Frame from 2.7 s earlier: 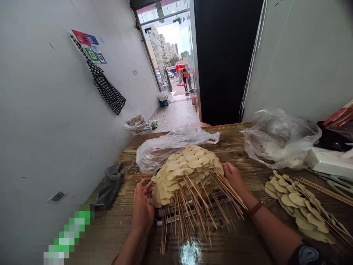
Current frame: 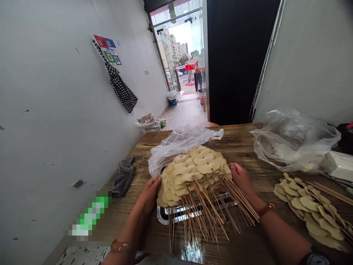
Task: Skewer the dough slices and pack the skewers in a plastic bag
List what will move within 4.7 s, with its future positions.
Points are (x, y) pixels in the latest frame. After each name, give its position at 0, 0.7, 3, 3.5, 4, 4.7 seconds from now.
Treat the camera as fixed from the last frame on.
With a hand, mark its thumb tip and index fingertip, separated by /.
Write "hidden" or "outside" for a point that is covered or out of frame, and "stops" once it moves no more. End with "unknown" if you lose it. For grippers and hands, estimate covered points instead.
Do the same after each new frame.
translucent white plastic bag: (181, 141) hidden (192, 144) (197, 146) (197, 150) (191, 154)

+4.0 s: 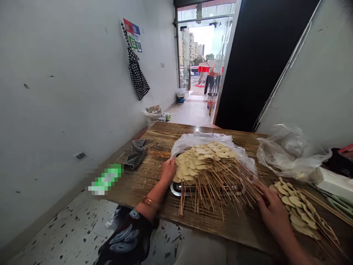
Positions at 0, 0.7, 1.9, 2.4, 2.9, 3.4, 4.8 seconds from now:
translucent white plastic bag: (210, 141) (206, 143) (206, 140) (213, 138) (219, 137) (215, 136) (225, 139)
left hand: (176, 158)/(177, 165) (171, 161)/(172, 167) (181, 141)/(182, 140) (194, 135)/(193, 136) (197, 131)/(196, 133) (203, 130)/(201, 131) (209, 133)/(209, 132)
right hand: (257, 195)/(252, 186) (189, 215)/(190, 208) (266, 159)/(268, 170) (241, 150)/(236, 145) (244, 140)/(240, 143) (233, 141)/(230, 140) (237, 181)/(233, 172)

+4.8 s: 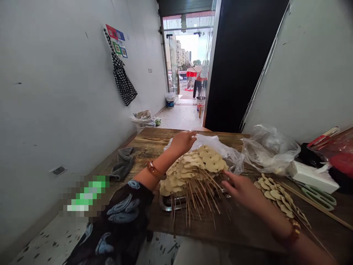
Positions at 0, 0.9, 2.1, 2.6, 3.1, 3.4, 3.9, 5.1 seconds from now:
translucent white plastic bag: (212, 144) (208, 144) (182, 151) (192, 151) (191, 151) (191, 151) (189, 151) (186, 152)
small bunch of dough skewers: (277, 197) (279, 196) (234, 174) (174, 185) (173, 178) (172, 184) (170, 179) (169, 177)
left hand: (197, 138)/(197, 138) (185, 144)/(185, 144) (166, 160)/(166, 150) (159, 156)/(157, 160) unknown
right hand: (226, 183)/(222, 175) (305, 235)/(312, 238) (268, 256)/(256, 247) (186, 229)/(188, 239) (180, 212)/(182, 221) (173, 217)/(177, 229) (159, 210)/(164, 209) (156, 197)/(159, 201)

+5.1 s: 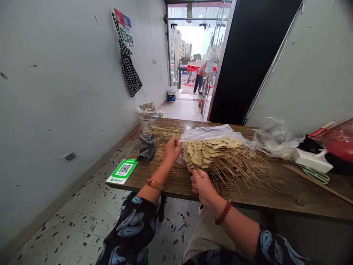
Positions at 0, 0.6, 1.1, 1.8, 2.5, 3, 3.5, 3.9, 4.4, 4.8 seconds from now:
metal tray piled with dough skewers: (216, 157) (216, 157) (216, 157) (216, 157) (216, 157) (216, 157) (216, 157) (219, 162) (216, 164) (213, 164)
translucent white plastic bag: (210, 133) (209, 134) (215, 132) (227, 130) (223, 137) (218, 138) (220, 138) stops
left hand: (182, 143)/(179, 146) (192, 159)/(189, 156) (187, 151)/(186, 153) (199, 141)/(197, 140) (200, 172)/(194, 168) (221, 196)/(216, 198) (234, 207)/(221, 187) (233, 201)/(216, 183) (227, 182)/(228, 182) (220, 177)/(220, 174)
right hand: (190, 168)/(190, 172) (207, 184)/(204, 182) (269, 141)/(261, 138) (267, 137)/(259, 141) (262, 168)/(266, 171) (257, 165)/(259, 167) unknown

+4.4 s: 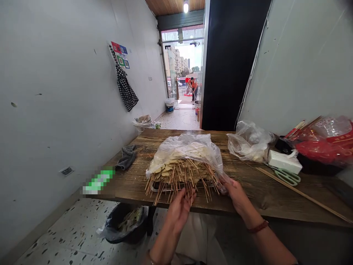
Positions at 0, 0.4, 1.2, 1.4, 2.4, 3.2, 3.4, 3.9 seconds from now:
metal tray piled with dough skewers: (184, 172) (184, 172) (185, 168) (184, 166) (195, 173) (188, 179) (187, 178) (190, 176)
translucent white plastic bag: (188, 149) (187, 149) (190, 143) (190, 141) (199, 153) (193, 156) (197, 154) (193, 154)
left hand: (187, 188)/(188, 189) (183, 184)/(184, 181) (186, 181)/(185, 179) (187, 181)/(185, 178) (198, 191)/(199, 196) (153, 185)/(154, 174) (156, 181)/(158, 179) (153, 190)/(153, 197)
right hand: (220, 180)/(217, 178) (220, 179)/(217, 179) (223, 173)/(221, 172) (223, 178)/(223, 180) (205, 201)/(203, 198) (172, 212)/(177, 203) (168, 213)/(173, 202) (167, 198)/(165, 197)

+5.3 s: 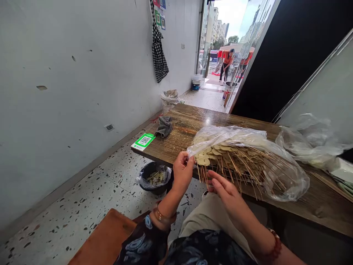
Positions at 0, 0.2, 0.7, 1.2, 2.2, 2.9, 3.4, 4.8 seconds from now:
translucent white plastic bag: (237, 138) (236, 138) (232, 139) (235, 139) (245, 135) (243, 133) (245, 133) (255, 148)
left hand: (192, 157)/(192, 161) (195, 161)/(194, 166) (198, 170)/(198, 172) (197, 171)/(197, 171) (205, 130)/(206, 131) (208, 148)/(210, 147) (208, 145)/(208, 144) (226, 173)/(235, 160)
right hand: (213, 178)/(209, 171) (203, 173)/(200, 173) (197, 168)/(201, 177) (199, 161)/(202, 169) (200, 151)/(200, 159) (205, 157)/(199, 158) (303, 158)/(297, 143) (335, 217)/(317, 205)

